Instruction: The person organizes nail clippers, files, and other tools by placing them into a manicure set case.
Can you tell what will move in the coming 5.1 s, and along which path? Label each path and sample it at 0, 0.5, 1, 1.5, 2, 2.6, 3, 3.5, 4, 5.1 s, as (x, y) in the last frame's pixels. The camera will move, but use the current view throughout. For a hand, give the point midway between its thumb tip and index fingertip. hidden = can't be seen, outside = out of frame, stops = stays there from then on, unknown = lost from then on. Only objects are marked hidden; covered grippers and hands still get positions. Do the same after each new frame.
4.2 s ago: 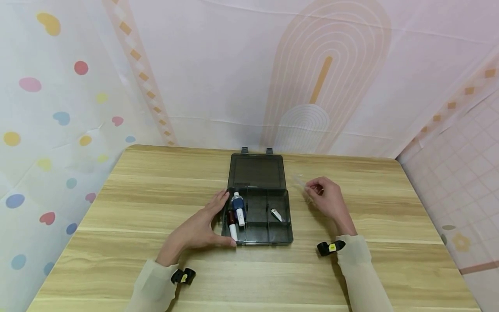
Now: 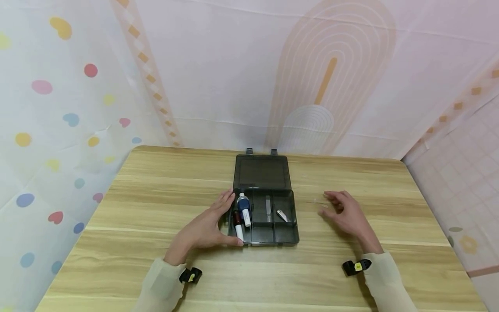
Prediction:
clear false nail tip: (325, 205) (323, 205) (322, 205) (316, 205) (303, 208) (288, 216) (284, 224) (282, 235) stops
right hand: (309, 201) (311, 204) (311, 204) (304, 204) (293, 207) (279, 217) (275, 224) (277, 219) (288, 202) (302, 200)

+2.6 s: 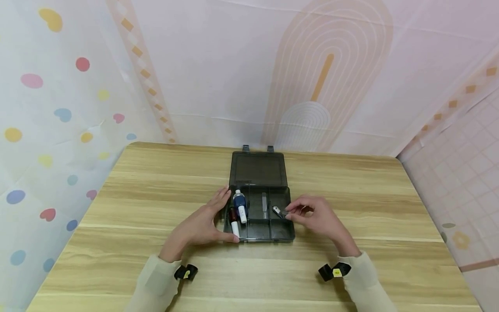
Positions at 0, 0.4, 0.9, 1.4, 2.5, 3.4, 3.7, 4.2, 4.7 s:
clear false nail tip: (284, 213) (280, 221) (278, 232) stops
clear false nail tip: hidden hidden hidden hidden (310, 199) (309, 200) (309, 200) (305, 199) (291, 204)
right hand: (275, 214) (271, 221) (273, 216) (284, 199) (299, 198) (298, 199) (299, 199) (294, 200) (284, 206)

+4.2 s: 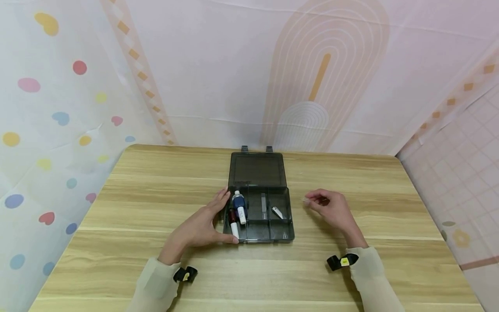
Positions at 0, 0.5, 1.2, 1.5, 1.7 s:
clear false nail tip: (304, 199) (290, 204) (280, 220) (279, 233) (279, 233)
right hand: (293, 200) (283, 206) (272, 219) (273, 218) (274, 214)

